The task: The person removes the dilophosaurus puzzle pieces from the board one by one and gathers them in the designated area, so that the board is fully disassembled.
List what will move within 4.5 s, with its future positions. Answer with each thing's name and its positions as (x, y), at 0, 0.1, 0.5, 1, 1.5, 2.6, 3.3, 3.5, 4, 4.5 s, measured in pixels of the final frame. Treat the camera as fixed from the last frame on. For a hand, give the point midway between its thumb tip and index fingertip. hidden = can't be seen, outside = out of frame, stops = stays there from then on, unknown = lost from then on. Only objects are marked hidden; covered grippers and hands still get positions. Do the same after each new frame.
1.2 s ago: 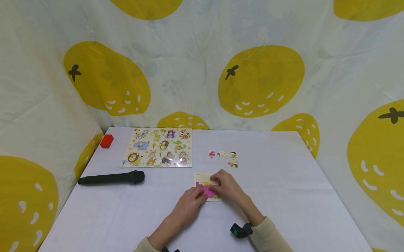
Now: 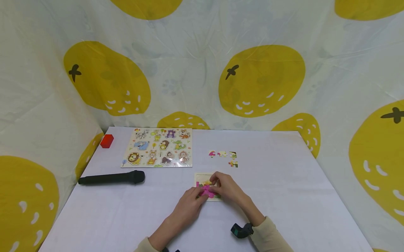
pink and yellow cross-shaped puzzle piece: (207, 185) (207, 185) (207, 184) (211, 181) (218, 170) (223, 163) stops
right hand: (213, 186) (213, 186) (213, 186) (217, 180) (224, 170) (228, 165) (227, 163) (225, 164) (216, 170) (209, 178)

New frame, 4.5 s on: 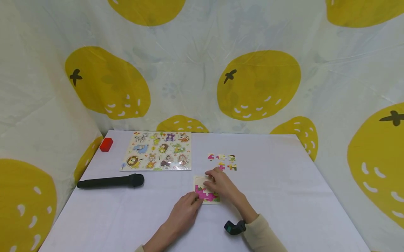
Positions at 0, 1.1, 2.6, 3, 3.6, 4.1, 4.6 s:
pink and green edge puzzle piece: (199, 188) (198, 188) (200, 184) (206, 174) (209, 167) stops
right hand: (208, 180) (204, 190) (207, 184) (213, 174) (216, 167) stops

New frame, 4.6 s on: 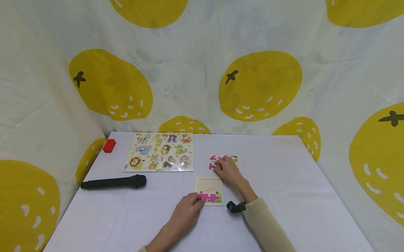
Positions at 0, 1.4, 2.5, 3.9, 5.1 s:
green corner puzzle piece: (218, 198) (218, 198) (219, 199) (219, 202) (226, 184)
right hand: (218, 168) (220, 174) (220, 201) (221, 207) (232, 186)

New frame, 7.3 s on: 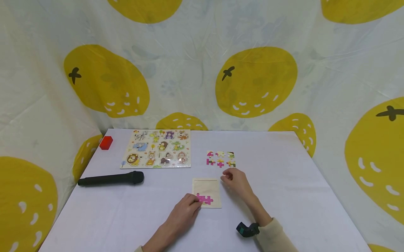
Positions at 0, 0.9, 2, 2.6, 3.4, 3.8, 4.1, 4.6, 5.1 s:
mostly pink puzzle piece: (208, 200) (207, 200) (206, 197) (214, 180) (220, 173) stops
right hand: (226, 178) (211, 202) (213, 196) (221, 180) (227, 172) (226, 172) (223, 172) (211, 184) (204, 198)

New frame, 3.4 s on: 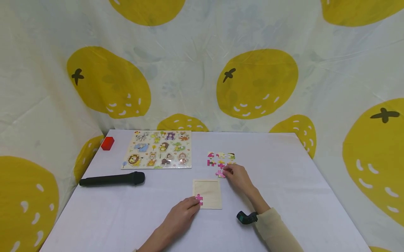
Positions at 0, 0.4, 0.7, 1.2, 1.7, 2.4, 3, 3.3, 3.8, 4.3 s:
pink and green corner puzzle piece: (199, 199) (199, 199) (199, 199) (199, 199) (199, 199) (199, 199) (199, 199) (198, 199) (205, 186) (211, 174)
right hand: (227, 173) (227, 173) (224, 173) (212, 185) (205, 198) (204, 201) (203, 198) (202, 197) (209, 183) (216, 171)

